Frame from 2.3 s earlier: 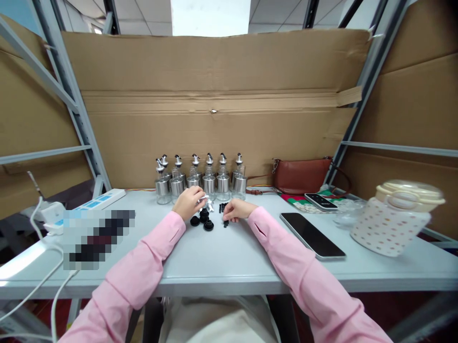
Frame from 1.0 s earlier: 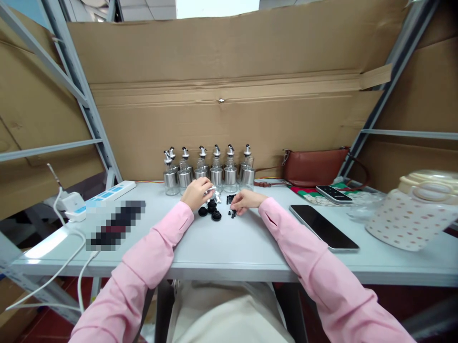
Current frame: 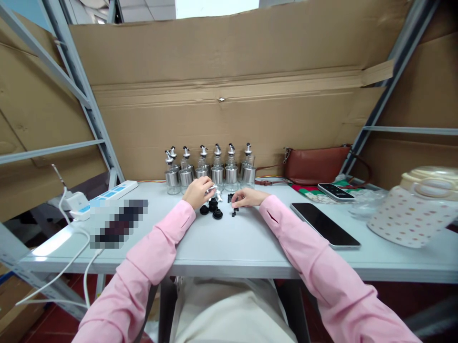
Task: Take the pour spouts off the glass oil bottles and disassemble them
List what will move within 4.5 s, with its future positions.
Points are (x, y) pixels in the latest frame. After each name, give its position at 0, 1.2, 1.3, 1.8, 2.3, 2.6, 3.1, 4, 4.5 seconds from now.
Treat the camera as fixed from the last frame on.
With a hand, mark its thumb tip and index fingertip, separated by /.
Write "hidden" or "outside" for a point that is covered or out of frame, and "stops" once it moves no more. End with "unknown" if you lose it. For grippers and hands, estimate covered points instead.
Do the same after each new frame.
right hand: (230, 209)/(232, 205) (232, 210)/(234, 209) (231, 208)/(235, 209) (232, 208)/(237, 208) (241, 215)/(235, 210) (240, 215)/(234, 209) stops

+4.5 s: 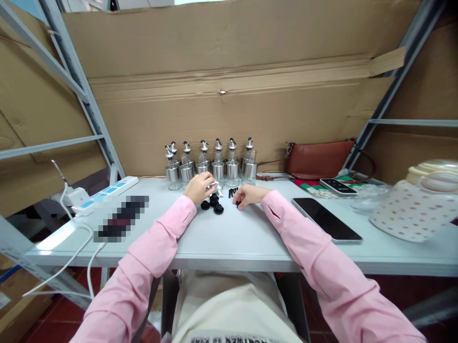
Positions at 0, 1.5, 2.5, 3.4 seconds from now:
silver and white pour spout: (212, 185) (220, 184) (224, 179) (220, 180)
right hand: (238, 212)/(234, 206) (226, 184)/(227, 187) (227, 176)/(228, 181) (219, 169)/(223, 184)

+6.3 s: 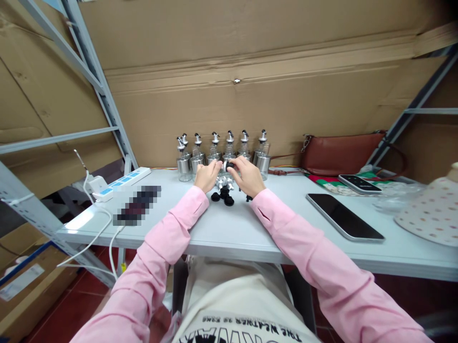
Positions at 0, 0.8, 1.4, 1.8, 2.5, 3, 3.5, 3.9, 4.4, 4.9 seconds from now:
silver and white pour spout: (223, 166) (221, 162) (211, 169) (208, 179) (212, 181) hidden hidden hidden hidden hidden
black spout collar: (226, 166) (225, 163) (240, 157) (240, 159) (233, 192) (231, 193) (233, 196) stops
glass oil bottle with steel sleeve: (184, 166) (184, 166) (184, 166) (184, 166) (184, 166) (184, 166) (184, 166) (182, 167) (188, 160) (198, 163)
silver and white pour spout: (180, 145) (180, 145) (180, 145) (180, 145) (180, 145) (180, 145) (180, 145) (179, 146) (206, 159) (227, 175)
right hand: (229, 168)/(228, 166) (228, 164)/(229, 169) (241, 162)/(239, 156) (241, 165)/(235, 159) (240, 195)/(230, 192) (234, 197)/(229, 192) (232, 183)/(228, 178) (233, 176)/(229, 161) (228, 173)/(229, 162) (223, 177)/(227, 179)

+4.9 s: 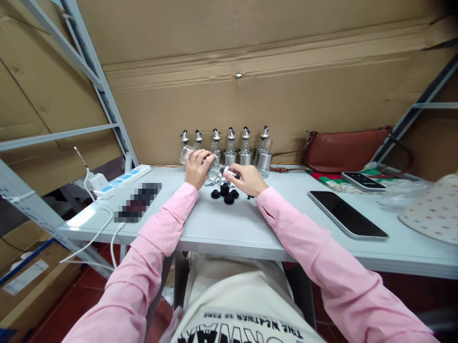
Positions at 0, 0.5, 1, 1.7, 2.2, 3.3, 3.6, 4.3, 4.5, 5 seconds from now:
glass oil bottle with steel sleeve: (198, 160) (197, 156) (198, 154) (199, 156) (187, 162) stops
silver and white pour spout: (228, 172) (223, 173) (226, 174) (230, 172) (240, 161) (242, 160) (242, 160) (229, 171) stops
small black spout lever: hidden hidden hidden hidden hidden (245, 165) (245, 164) (233, 167) stops
left hand: (206, 165)/(213, 156) (200, 165)/(211, 156) (201, 161)/(211, 155) (201, 165)/(211, 153) (195, 160)/(182, 150) (195, 172)/(175, 160) (197, 170)/(178, 153) (232, 175)/(228, 169) (233, 176)/(228, 170) (238, 181)/(226, 176)
right hand: (223, 175)/(228, 177) (221, 171)/(224, 182) (226, 169)/(230, 180) (229, 167)/(236, 177) (240, 159)/(239, 167) (242, 158)/(242, 166) (241, 159)/(242, 167) (230, 160)/(229, 177) (233, 159)/(231, 178) (231, 162)/(232, 179)

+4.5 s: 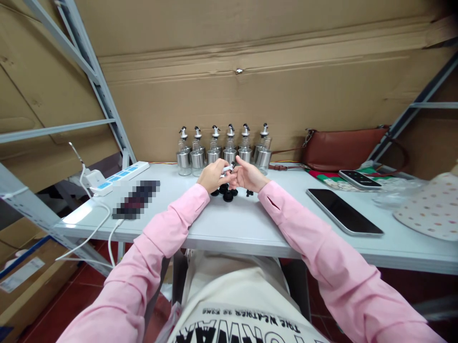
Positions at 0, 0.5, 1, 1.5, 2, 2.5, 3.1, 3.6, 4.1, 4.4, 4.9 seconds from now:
small black spout lever: (233, 165) (233, 167) (230, 165) (246, 174) (246, 177) (247, 180) (247, 181) (248, 181) (246, 181) (244, 181) (241, 180)
right hand: (233, 157)/(230, 175) (230, 159)/(232, 176) (230, 162)/(240, 173) (246, 173)/(247, 174) (247, 178)/(245, 175) (247, 179)/(248, 179) (247, 179)/(246, 180) (246, 179)/(246, 181) (244, 179)/(245, 179) (242, 178)/(242, 180) (238, 182)/(243, 181)

